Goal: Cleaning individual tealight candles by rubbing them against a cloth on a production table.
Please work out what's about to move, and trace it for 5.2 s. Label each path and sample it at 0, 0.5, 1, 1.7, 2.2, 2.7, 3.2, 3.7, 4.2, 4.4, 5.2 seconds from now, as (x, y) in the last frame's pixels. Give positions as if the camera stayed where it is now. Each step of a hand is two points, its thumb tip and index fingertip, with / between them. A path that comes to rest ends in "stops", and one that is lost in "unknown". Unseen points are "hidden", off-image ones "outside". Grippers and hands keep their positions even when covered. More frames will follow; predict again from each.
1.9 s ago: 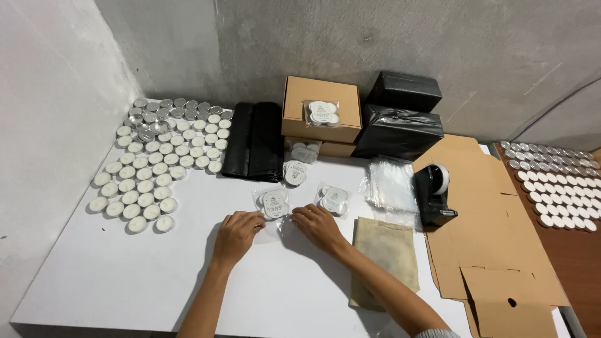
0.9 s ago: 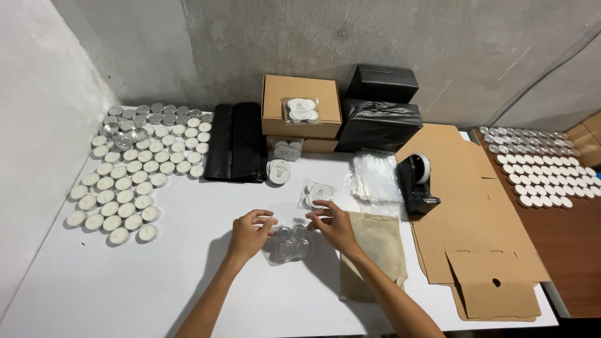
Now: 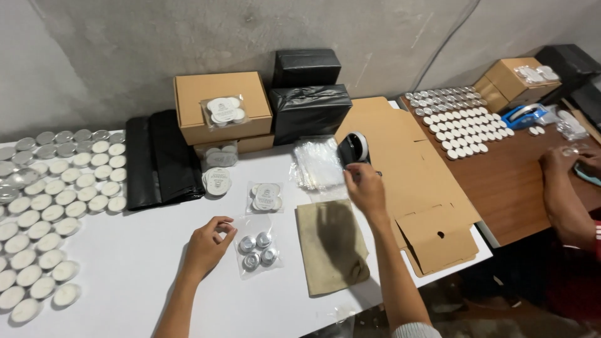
left hand: (234, 232)/(230, 225) (232, 229)/(227, 218) (231, 229)/(227, 218) (231, 227)/(228, 218) (232, 223)/(228, 214) (345, 194)/(350, 177) (364, 188)/(381, 172) (355, 193)/(382, 173) (356, 189)/(375, 175) (355, 189)/(378, 175) (226, 234)/(224, 228)
right hand: (345, 172)/(348, 168) (370, 164)/(384, 177) (371, 165)/(383, 176) (378, 179)/(390, 189) (379, 181)/(374, 183) (378, 181)/(378, 187) (379, 179)/(376, 184) (378, 179)/(375, 184) (375, 186)/(376, 192) (387, 184)/(386, 191) (301, 224)/(295, 198)

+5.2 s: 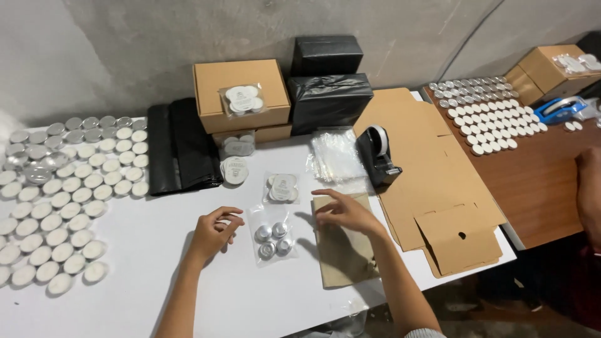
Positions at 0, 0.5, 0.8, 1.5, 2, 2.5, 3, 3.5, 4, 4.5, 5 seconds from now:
clear bag of four tealights with round label: (273, 239) (266, 240) (267, 238) (262, 234) (269, 233) (274, 232) (266, 225) (266, 223) stops
left hand: (243, 222)/(241, 216) (251, 227)/(243, 217) (248, 223)/(248, 218) (247, 218)/(249, 216) (257, 228)/(257, 221) (272, 251)/(267, 226) (258, 239)/(256, 222) (260, 239)/(256, 231) (256, 237)/(257, 229) stops
right hand: (317, 219)/(313, 193) (279, 222)/(290, 179) (284, 218)/(295, 180) (279, 220)/(292, 179) (286, 216)/(295, 176) (289, 220)/(296, 177) (278, 241)/(281, 192) (280, 237)/(281, 194) (280, 236)/(279, 198) (281, 214)/(278, 208) (272, 231)/(276, 204)

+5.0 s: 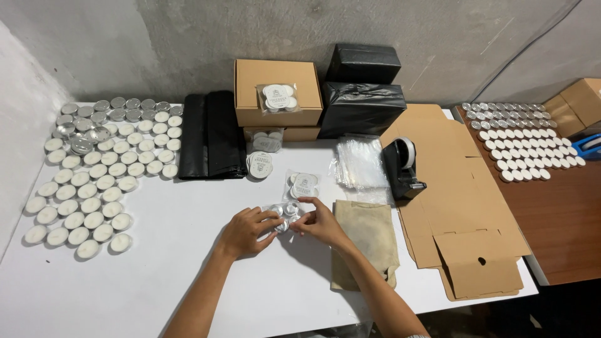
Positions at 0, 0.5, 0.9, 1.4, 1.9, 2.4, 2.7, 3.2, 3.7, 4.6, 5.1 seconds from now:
right hand: (292, 228)/(297, 201) (292, 223)/(303, 207) (297, 219)/(303, 210) (300, 217)/(301, 211) (310, 218)/(303, 215) (313, 231)/(311, 218) (305, 228)/(305, 210) (296, 238)/(292, 222) (296, 241)/(291, 225) (293, 239)/(290, 226) (296, 229)/(295, 212)

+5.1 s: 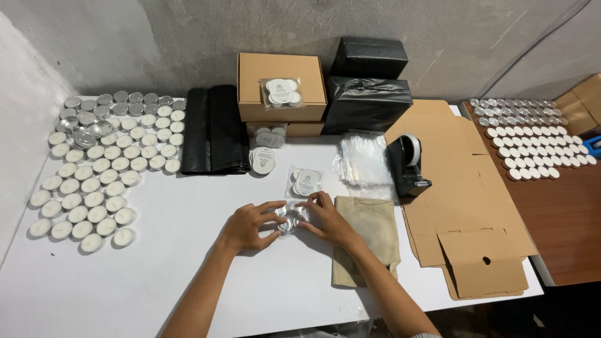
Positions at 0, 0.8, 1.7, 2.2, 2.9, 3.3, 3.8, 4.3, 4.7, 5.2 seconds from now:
clear bag of four tealights with round label: (291, 215) (290, 223) (286, 222) (290, 217) (292, 216) (291, 215) (290, 216) (293, 215) (301, 212) (309, 208)
left hand: (281, 232)/(281, 225) (280, 230)/(279, 213) (288, 238)/(282, 205) (289, 235)/(280, 204) (286, 232)/(289, 203) (287, 232)/(288, 202) (285, 231)/(291, 208) (289, 228)/(289, 205) (299, 212)/(297, 189) (303, 210)/(299, 187)
right hand: (299, 225)/(297, 208) (302, 224)/(306, 213) (308, 222)/(301, 208) (304, 236)/(305, 199) (305, 221)/(307, 200) (307, 216)/(305, 201) (307, 217)/(303, 208) (298, 229)/(297, 213) (311, 217)/(311, 206) (307, 218)/(309, 194)

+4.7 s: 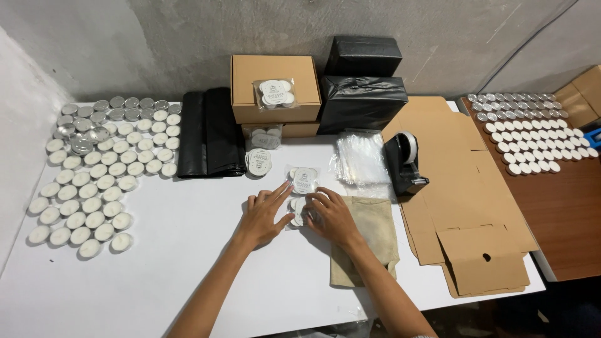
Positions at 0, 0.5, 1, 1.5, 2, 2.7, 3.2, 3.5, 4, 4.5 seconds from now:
clear bag of four tealights with round label: (299, 212) (307, 209) (303, 210) (301, 212) (301, 212) (313, 207) stops
white tealight candle: (169, 170) (169, 170) (169, 170) (164, 178) (164, 194) (203, 202) (229, 192) (292, 206) (358, 233) (361, 227)
left hand: (296, 213)/(293, 190) (299, 211)/(295, 188) (212, 188)/(204, 172) (175, 192)/(165, 183) (176, 192)/(163, 176) (210, 200)/(212, 195) (224, 186)/(239, 184) (297, 221)/(297, 198) (362, 253)/(360, 218) (363, 268)/(352, 216)
right hand: (309, 218)/(308, 207) (304, 218)/(306, 194) (308, 206)/(315, 187) (306, 206)/(316, 189) (308, 203)/(317, 187) (370, 218)/(375, 208) (369, 216)/(375, 208) (375, 228)/(378, 209) (376, 232)/(380, 213) (355, 235)/(359, 221)

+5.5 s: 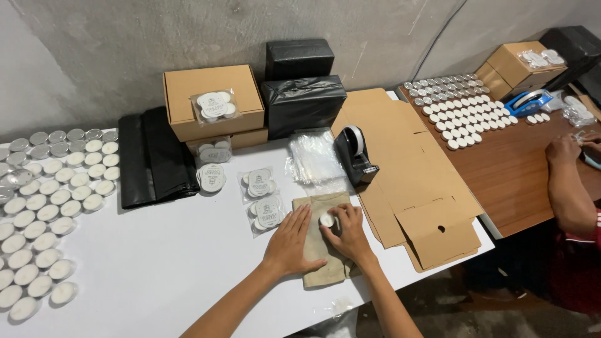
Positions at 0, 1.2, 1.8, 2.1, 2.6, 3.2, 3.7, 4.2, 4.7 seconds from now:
white tealight candle: (327, 220) (329, 214) (334, 211) (333, 213) (336, 209) (325, 227) (342, 231) (345, 234) (346, 228)
left hand: (327, 264)/(311, 213) (320, 249)/(316, 213) (319, 248)/(309, 207) (319, 248)/(304, 206) (319, 247)/(310, 210) (328, 266)/(309, 209) (327, 270)/(308, 207) stops
right hand: (322, 227)/(330, 214) (324, 220)/(333, 208) (330, 217)/(337, 205) (329, 219)/(335, 207) (328, 220)/(334, 208) (322, 234)/(328, 221) (337, 237)/(345, 224) (341, 241)/(347, 229) (340, 235)/(350, 221)

